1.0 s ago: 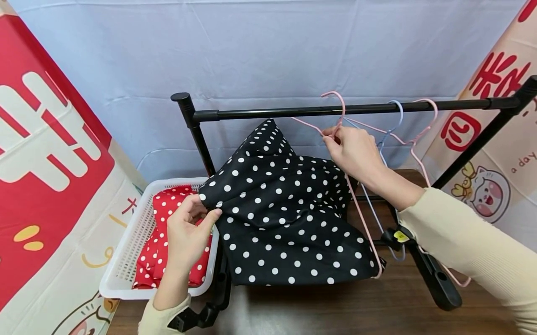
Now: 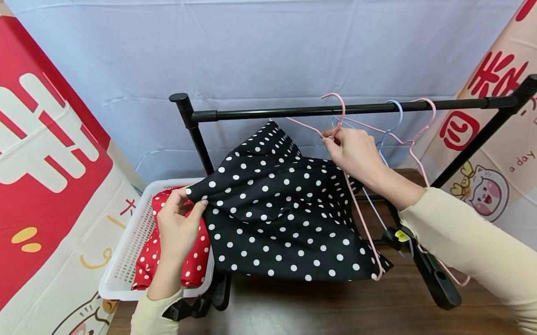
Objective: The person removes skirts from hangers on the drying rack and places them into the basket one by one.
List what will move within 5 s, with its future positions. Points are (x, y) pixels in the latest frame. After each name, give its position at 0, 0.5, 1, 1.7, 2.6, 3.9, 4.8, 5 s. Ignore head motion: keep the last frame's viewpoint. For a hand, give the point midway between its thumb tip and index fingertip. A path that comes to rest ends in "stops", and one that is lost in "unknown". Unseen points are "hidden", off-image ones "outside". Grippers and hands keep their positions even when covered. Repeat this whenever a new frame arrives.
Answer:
black polka-dot skirt: (279, 212) (275, 210) (274, 204) (265, 197) (215, 212) (151, 198) (135, 182) (143, 185)
pink wire hanger: (346, 177) (343, 177) (353, 181) (357, 183) (357, 181) (362, 182) stops
left hand: (207, 193) (197, 191) (178, 188) (168, 175) (146, 164) (47, 147) (48, 128) (61, 136)
right hand: (328, 138) (327, 141) (334, 143) (337, 144) (341, 144) (351, 143) stops

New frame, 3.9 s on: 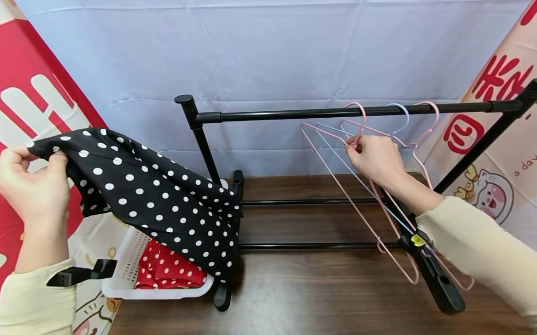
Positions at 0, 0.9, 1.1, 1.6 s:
black polka-dot skirt: (155, 197) (140, 181) (148, 184) (153, 209)
left hand: (57, 146) (58, 128) (70, 136) (94, 163)

